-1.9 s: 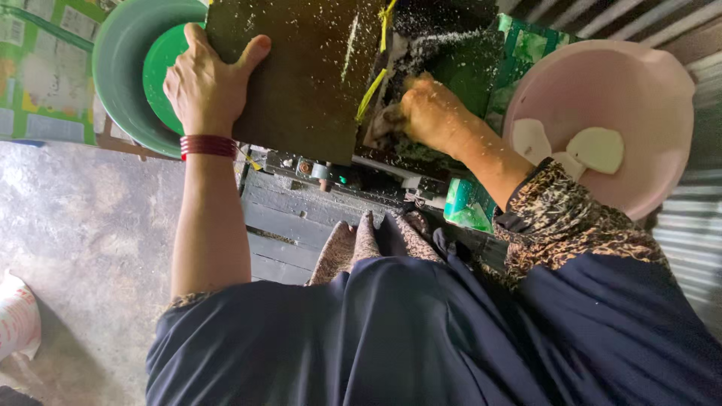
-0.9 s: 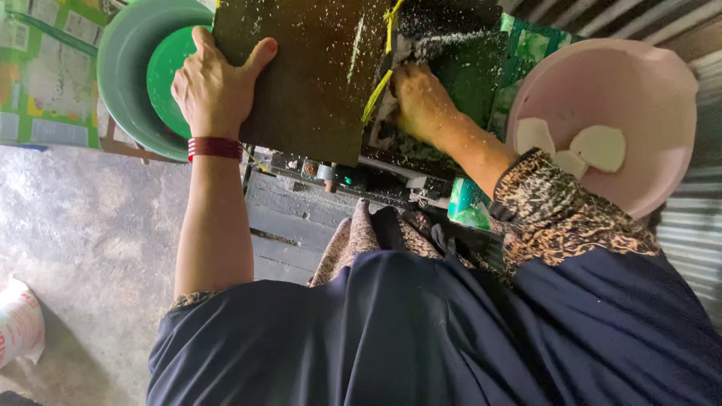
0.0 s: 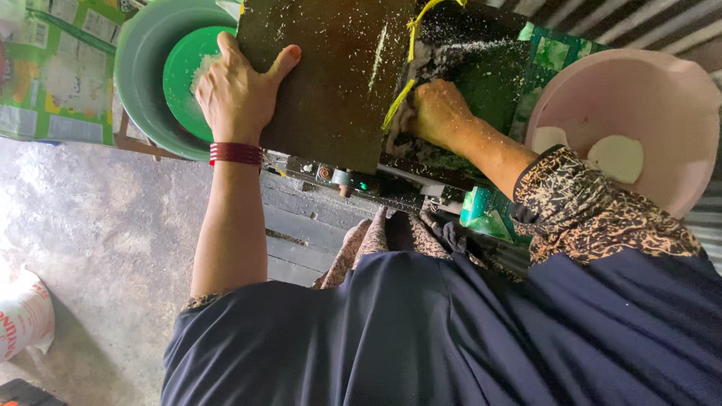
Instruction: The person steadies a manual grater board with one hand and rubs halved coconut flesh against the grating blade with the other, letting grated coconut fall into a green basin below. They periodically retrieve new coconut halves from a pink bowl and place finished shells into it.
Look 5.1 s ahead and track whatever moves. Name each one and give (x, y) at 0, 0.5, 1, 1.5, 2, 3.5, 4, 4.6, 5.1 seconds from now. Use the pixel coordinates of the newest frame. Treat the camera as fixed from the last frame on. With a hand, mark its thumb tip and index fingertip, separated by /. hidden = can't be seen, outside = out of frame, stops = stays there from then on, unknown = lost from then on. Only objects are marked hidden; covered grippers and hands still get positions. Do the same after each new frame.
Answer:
large white coconut flesh piece: (548, 140) (548, 140) (548, 140) (542, 147) (601, 81) (417, 96) (416, 101) (411, 113) (404, 113)
left hand: (298, 52)/(233, 53) (297, 51)/(229, 48) (287, 54)/(222, 52) (269, 60)/(215, 55) (284, 48)/(214, 43) (296, 54)/(231, 59) stops
right hand: (407, 119)/(424, 116) (416, 119)/(421, 117) (405, 117)/(402, 111) (564, 131)/(562, 130) (593, 88)/(607, 64) (432, 106)/(437, 84) (444, 114)/(452, 107) (414, 132)/(426, 102) (417, 125)/(420, 98)

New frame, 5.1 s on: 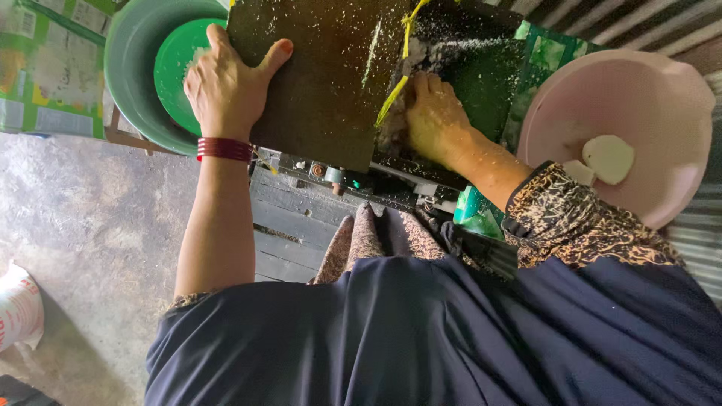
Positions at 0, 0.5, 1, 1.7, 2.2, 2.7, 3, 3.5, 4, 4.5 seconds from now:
rounded white coconut flesh piece: (608, 159) (608, 159) (608, 159) (608, 159) (608, 159) (608, 159) (608, 159) (608, 159) (608, 159) (559, 135)
left hand: (292, 48)/(225, 48) (290, 48)/(222, 46) (292, 49)/(226, 50) (292, 45)/(226, 47) (294, 47)/(228, 49) (291, 45)/(223, 45) (293, 48)/(222, 45) (294, 47)/(228, 47) (261, 61)/(199, 46) (259, 56)/(195, 47)
right hand: (413, 124)/(415, 96) (433, 115)/(433, 108) (425, 115)/(424, 98) (417, 125)/(423, 118) (405, 135)/(408, 123) (424, 118)/(428, 118) (418, 126)/(423, 123) (408, 129)/(412, 125) (463, 84)/(461, 75) (578, 135)/(581, 127)

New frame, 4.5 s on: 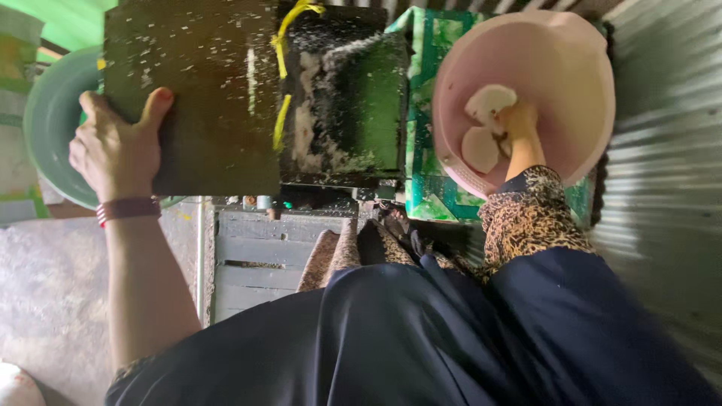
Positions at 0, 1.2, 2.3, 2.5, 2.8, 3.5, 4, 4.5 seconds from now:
rounded white coconut flesh piece: (491, 105) (338, 118) (339, 97) (335, 100) (337, 105) (341, 103) (335, 114) (332, 116)
left hand: (169, 103)/(103, 109) (194, 88)/(127, 104) (192, 86)/(124, 102) (191, 90)/(127, 106) (194, 89)/(130, 106) stops
right hand: (507, 101)/(508, 93) (352, 131)/(336, 88) (359, 117)/(372, 95) (356, 113)/(354, 89) (360, 109)/(353, 93) (378, 100)/(375, 96) (346, 127)/(358, 109) (359, 113)/(352, 111)

